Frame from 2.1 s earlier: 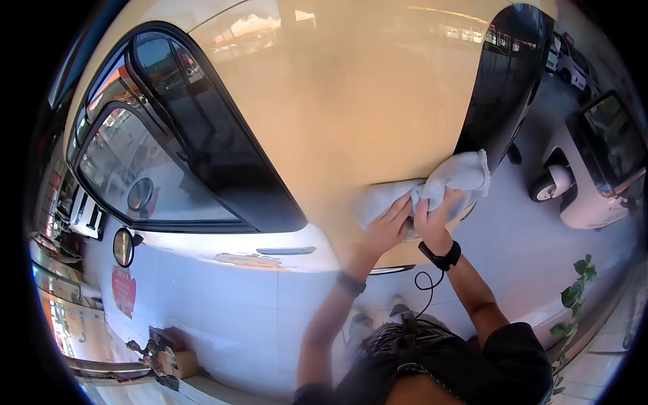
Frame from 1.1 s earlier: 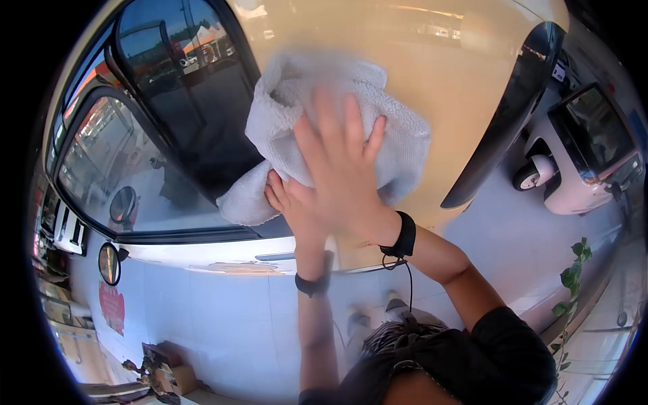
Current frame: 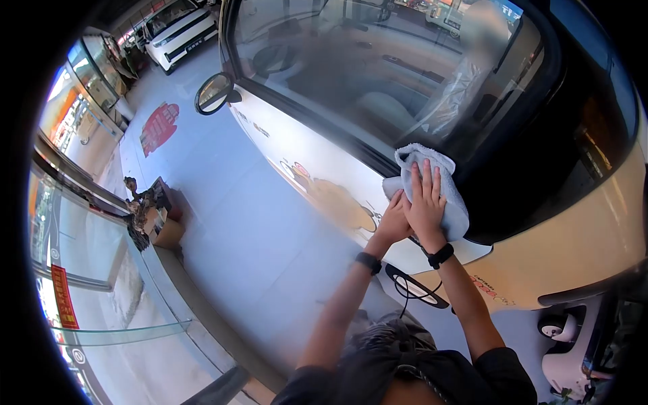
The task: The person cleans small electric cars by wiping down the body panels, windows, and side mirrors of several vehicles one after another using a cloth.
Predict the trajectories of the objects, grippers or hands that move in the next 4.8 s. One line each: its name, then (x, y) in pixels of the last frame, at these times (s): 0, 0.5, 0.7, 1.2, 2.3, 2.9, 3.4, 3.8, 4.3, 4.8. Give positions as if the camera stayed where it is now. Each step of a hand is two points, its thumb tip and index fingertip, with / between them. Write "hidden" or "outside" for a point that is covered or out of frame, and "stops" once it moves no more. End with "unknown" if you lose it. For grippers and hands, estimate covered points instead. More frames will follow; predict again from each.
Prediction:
light gray cleaning cloth: (427, 192) (358, 142) (329, 126) (241, 102) (211, 85) (211, 93) (204, 77) (205, 84) (212, 78) (216, 95)
left hand: (420, 221)/(423, 199) (353, 169)/(353, 154) (323, 152)/(324, 139) (232, 118)/(230, 104) (205, 76)/(214, 63) (220, 77)/(229, 70) (208, 76)/(214, 68) (199, 98)/(197, 85) (209, 90)/(206, 73) (222, 84)/(223, 71)
right hand: (407, 193)/(414, 166) (342, 145)/(341, 121) (316, 129)/(313, 107) (246, 96)/(247, 97) (218, 87)/(225, 85) (210, 97)/(216, 99) (196, 78)/(208, 63) (205, 75)/(208, 68) (220, 69)/(220, 67) (223, 101)/(233, 88)

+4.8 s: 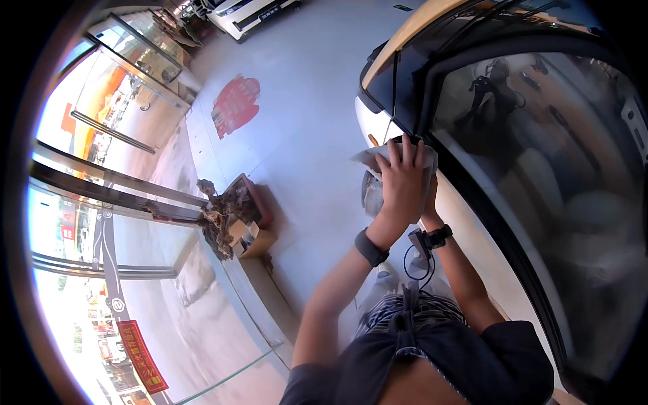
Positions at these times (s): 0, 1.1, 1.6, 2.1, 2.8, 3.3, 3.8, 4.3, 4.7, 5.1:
light gray cleaning cloth: (395, 177) (394, 216) (391, 192) (415, 178) (383, 183) (369, 196) (374, 162) (361, 156) (326, 65) (378, 72)
left hand: (416, 171)/(418, 144) (388, 220)/(381, 209) (384, 214)/(380, 183) (397, 179)/(398, 144) (372, 199)/(372, 181) (360, 193)/(367, 171) (376, 161)/(391, 134) (358, 151)/(377, 139) (336, 67)/(348, 53) (353, 70)/(361, 63)
right hand: (399, 181)/(416, 158) (401, 219)/(398, 209) (398, 182)/(407, 165) (440, 162)/(428, 150) (362, 198)/(361, 180) (349, 221)/(351, 205) (370, 175)/(374, 167) (338, 144)/(349, 138) (307, 65)/(326, 58) (364, 65)/(375, 57)

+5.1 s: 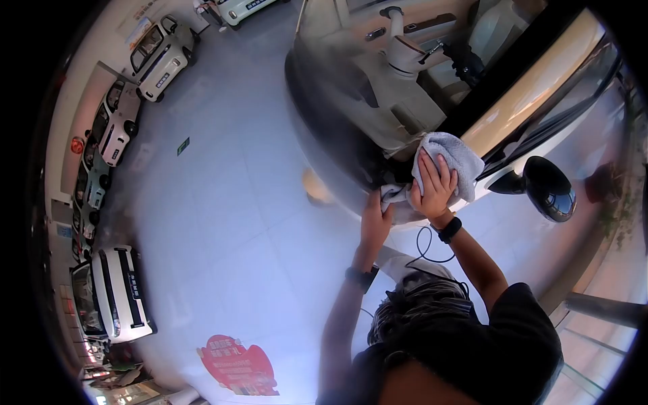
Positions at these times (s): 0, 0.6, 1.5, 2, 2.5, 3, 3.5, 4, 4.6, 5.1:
light gray cleaning cloth: (443, 167) (379, 165) (371, 181) (390, 213) (410, 182) (422, 207) (466, 198) (519, 175) (576, 124) (592, 104)
left hand: (392, 204)/(384, 189) (320, 175)/(320, 164) (341, 180)/(353, 164) (374, 223)/(395, 215) (397, 200)/(410, 178) (418, 234)/(421, 213) (460, 224)/(470, 212) (516, 193)/(523, 177) (576, 140)/(576, 125) (594, 116)/(594, 105)
right hand: (418, 182)/(420, 160) (349, 178)/(357, 155) (342, 180)/(363, 166) (367, 232)/(388, 224) (388, 200)/(403, 184) (414, 226)/(419, 210) (470, 215)/(467, 208) (525, 183)/(522, 175) (580, 134)/(578, 125) (595, 110)/(593, 107)

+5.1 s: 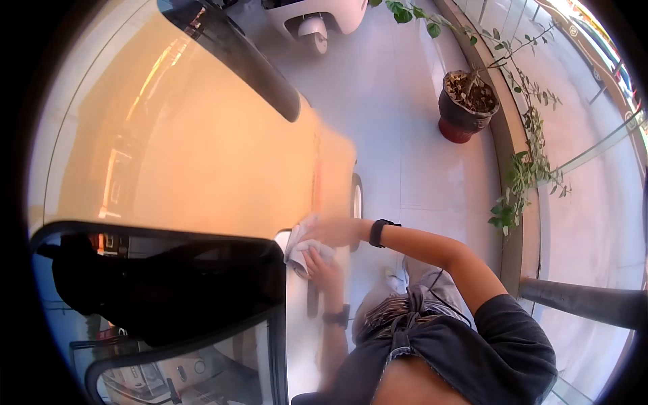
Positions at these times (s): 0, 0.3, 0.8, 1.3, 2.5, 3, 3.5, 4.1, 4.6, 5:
light gray cleaning cloth: (307, 246) (307, 156) (306, 92) (301, 4) outside outside outside outside outside outside
left hand: (330, 256)/(308, 248) (328, 165)/(312, 155) (318, 86)/(308, 81) (312, 5)/(303, 4) outside outside outside outside outside outside
right hand: (322, 244)/(314, 244) (326, 154)/(315, 155) (319, 93)/(310, 95) (310, 8)/(305, 7) outside outside outside outside outside outside

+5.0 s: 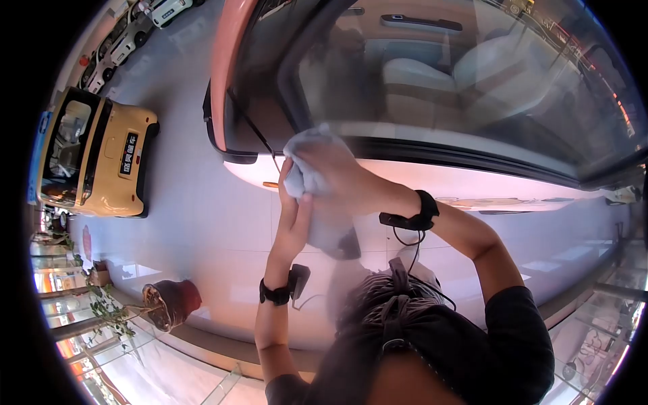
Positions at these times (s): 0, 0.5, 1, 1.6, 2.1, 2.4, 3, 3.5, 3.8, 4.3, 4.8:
light gray cleaning cloth: (312, 172) (316, 174) (320, 190) (338, 215) (313, 178) (316, 162) (319, 181) (327, 203) (365, 257) (376, 222) (354, 183)
left hand: (306, 192)/(291, 163) (303, 152)/(309, 144) (316, 231)/(299, 203) (320, 264)/(316, 254) (285, 156)/(279, 143) (297, 145)/(297, 133) (306, 186)/(312, 164) (336, 263)/(343, 252) (335, 268)/(344, 246) (330, 245)/(332, 230) (352, 255)/(352, 241)
right hand: (313, 200)/(299, 152) (308, 162)/(304, 151) (321, 233)/(302, 192) (342, 279)/(322, 251) (307, 151)/(309, 152) (329, 148)/(314, 147) (321, 162)/(311, 151) (348, 258)/(325, 236) (369, 288)/(356, 273) (359, 230)/(354, 205) (340, 178)/(336, 151)

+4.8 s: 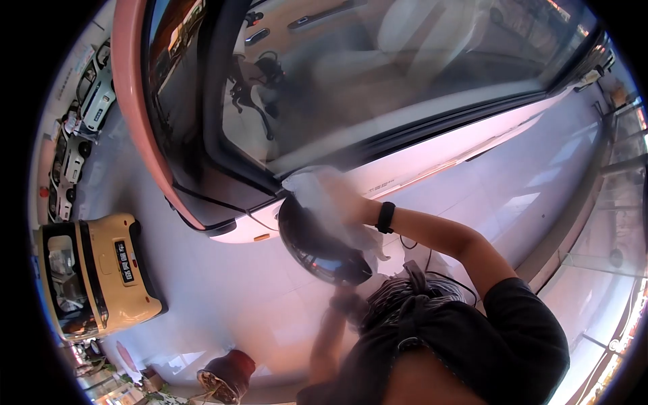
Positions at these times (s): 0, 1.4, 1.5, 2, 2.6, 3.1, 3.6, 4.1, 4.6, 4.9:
light gray cleaning cloth: (332, 208) (503, 121) (514, 120) (529, 99) (390, 59) (384, 80) (515, 32) (540, 71) (513, 103) (520, 87)
left hand: (364, 268)/(358, 257) (520, 132)/(518, 112) (529, 131)/(526, 110) (532, 109)/(518, 86) (371, 95)/(323, 97) (362, 97)/(302, 105) (488, 27)/outside (530, 79)/(534, 61) (524, 113)/(521, 101) (533, 95)/(522, 88)
right hand: (317, 210)/(301, 187) (509, 153)/(508, 128) (524, 154)/(522, 130) (551, 116)/(551, 108) (389, 31)/outside (364, 65)/outside (517, 12)/outside (544, 59)/(560, 47) (527, 109)/(532, 95) (525, 119)/(534, 103)

